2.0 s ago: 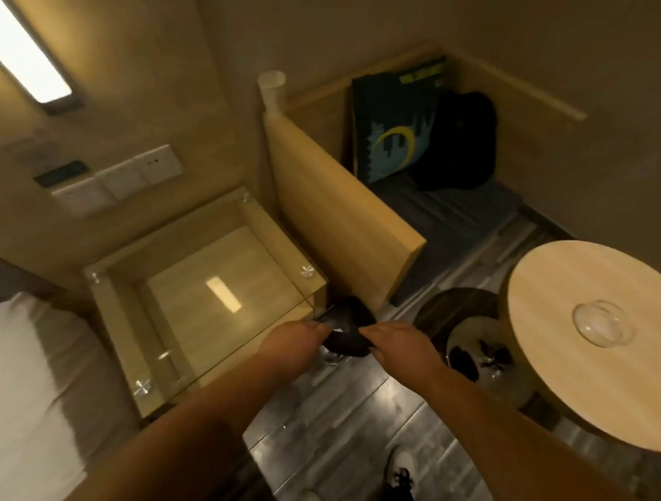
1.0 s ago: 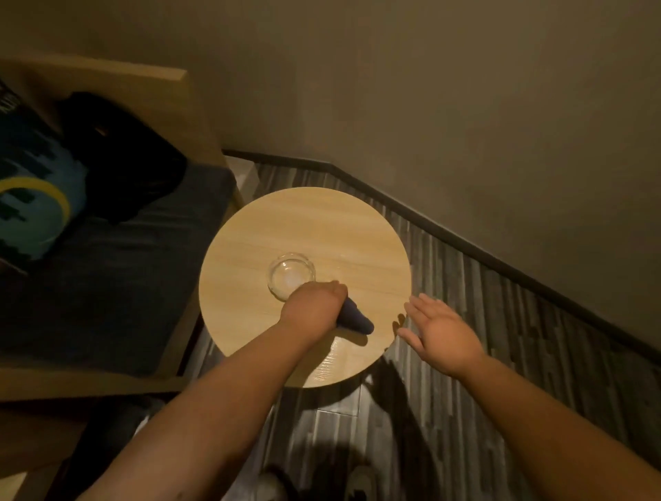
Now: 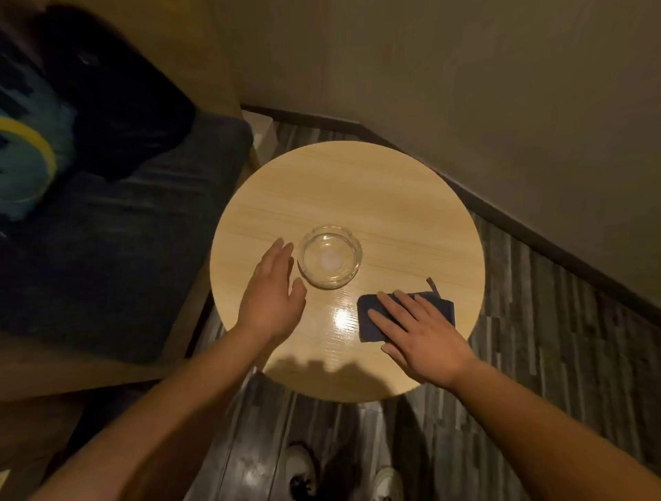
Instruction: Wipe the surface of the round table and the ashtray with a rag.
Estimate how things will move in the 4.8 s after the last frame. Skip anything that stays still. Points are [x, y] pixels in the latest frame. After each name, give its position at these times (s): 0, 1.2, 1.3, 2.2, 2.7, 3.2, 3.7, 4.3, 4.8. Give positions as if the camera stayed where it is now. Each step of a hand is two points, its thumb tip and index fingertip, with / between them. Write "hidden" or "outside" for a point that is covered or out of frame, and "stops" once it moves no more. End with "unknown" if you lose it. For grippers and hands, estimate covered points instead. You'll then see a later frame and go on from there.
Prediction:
dark blue rag: [403, 315] [327, 251] [327, 251] [331, 265] [333, 258] [333, 254] [330, 256] [315, 255] [311, 249]
clear glass ashtray: [329, 257] [325, 257] [326, 257] [329, 254] [329, 252] [329, 249] [330, 246] [329, 244] [328, 239]
left hand: [298, 276]/[289, 241] [312, 267]/[311, 228] [311, 267]/[312, 225] [312, 270]/[313, 232] [314, 269]/[312, 231] [318, 267]/[310, 227] stops
right hand: [385, 345]/[377, 312] [327, 256]/[326, 245] [329, 256]/[327, 248] [334, 259]/[335, 255] [340, 252]/[341, 248] [340, 252]/[343, 249] [335, 254]/[337, 251] [320, 257]/[318, 259] [316, 250]/[315, 248]

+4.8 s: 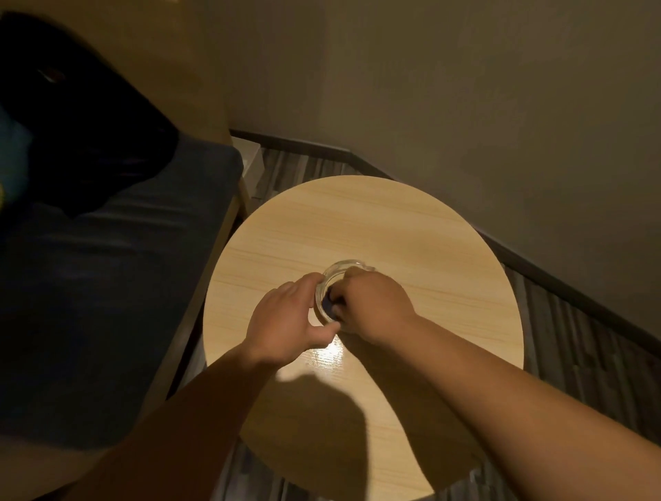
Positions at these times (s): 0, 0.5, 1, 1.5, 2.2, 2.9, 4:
dark blue rag: [329, 304] [335, 286] [343, 284] [334, 287] [392, 313] [368, 343] [377, 353]
clear glass ashtray: [346, 290] [342, 298] [345, 299] [344, 299] [353, 303] [346, 302] [353, 304]
left hand: [340, 323]/[328, 282] [339, 327]/[329, 285] [340, 325]/[327, 285] [341, 327]/[328, 285] [341, 327]/[334, 281] [351, 331]/[317, 298] [316, 294]/[313, 290]
right hand: [336, 306]/[333, 303] [338, 294]/[337, 284] [353, 303]/[358, 288] [341, 296]/[338, 280] [387, 263]/[378, 272] [381, 307]/[379, 308] [390, 319]/[383, 331]

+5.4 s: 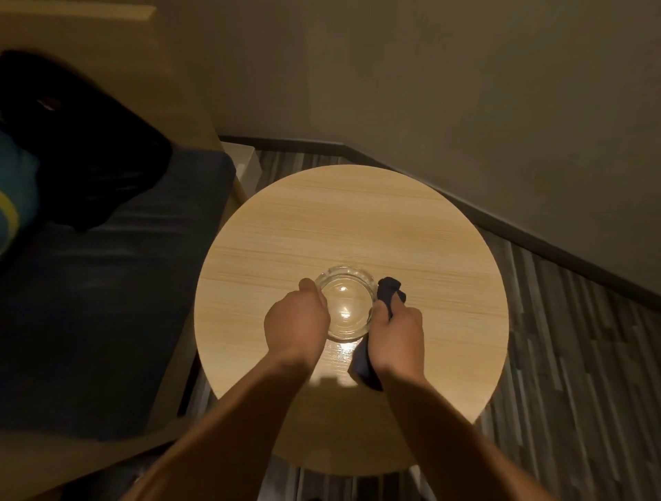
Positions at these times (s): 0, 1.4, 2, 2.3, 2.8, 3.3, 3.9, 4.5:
dark blue rag: [372, 336] [387, 340] [397, 318] [405, 306] [402, 321] [382, 390] [426, 317] [461, 337]
clear glass ashtray: [346, 303] [356, 308] [353, 310] [361, 314] [362, 314] [357, 304] [334, 301] [337, 307]
left hand: [312, 287]/[307, 291] [326, 287]/[318, 296] [326, 285]/[305, 291] [341, 284]/[329, 283] [334, 290]/[326, 292] [324, 291]/[316, 292] [302, 285]/[293, 285] [317, 292]/[307, 296]
right hand: [385, 301]/[384, 300] [395, 305]/[392, 305] [382, 286]/[380, 296] [378, 283]/[377, 294] [393, 291]/[390, 296] [380, 364]/[373, 373] [434, 337]/[421, 307] [368, 354]/[385, 278]

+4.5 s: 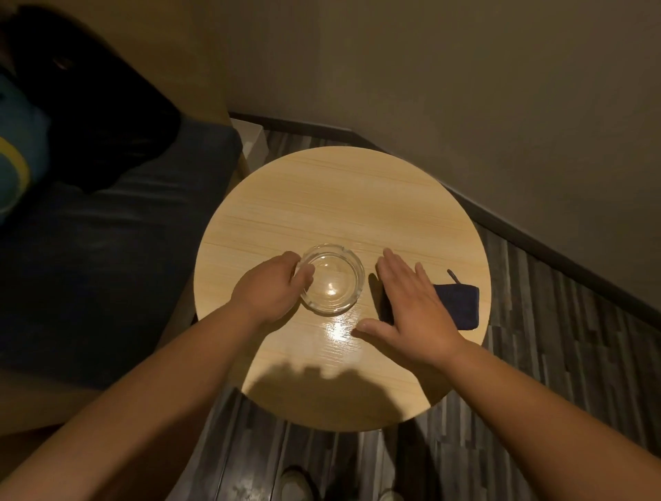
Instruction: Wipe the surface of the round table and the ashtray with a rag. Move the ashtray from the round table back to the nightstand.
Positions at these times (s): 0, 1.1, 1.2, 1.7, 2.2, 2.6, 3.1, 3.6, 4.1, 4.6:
clear glass ashtray: [330, 279] [322, 263] [315, 246] outside hidden hidden hidden hidden hidden outside
left hand: [312, 262]/[303, 267] [313, 299]/[301, 227] [305, 288]/[284, 205] outside unknown
right hand: [355, 321]/[377, 254] [329, 303]/[341, 226] [326, 292]/[340, 204] [100, 357]/[104, 41] unknown

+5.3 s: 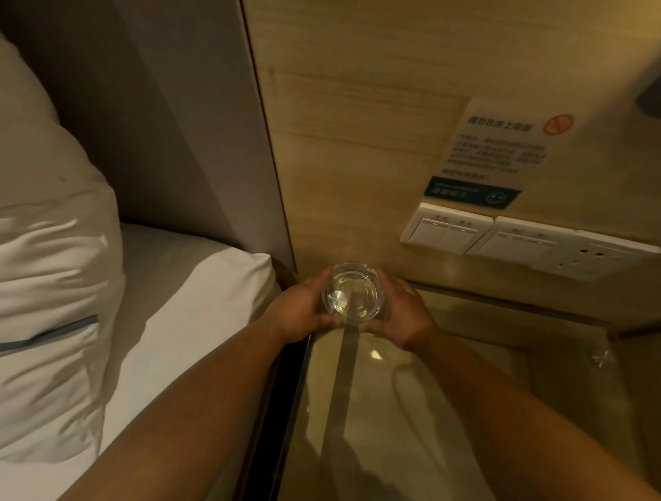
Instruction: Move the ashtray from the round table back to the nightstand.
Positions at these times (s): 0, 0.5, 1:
right hand: [356, 327]/[377, 265] [358, 327]/[380, 263] [387, 322]/[408, 270]

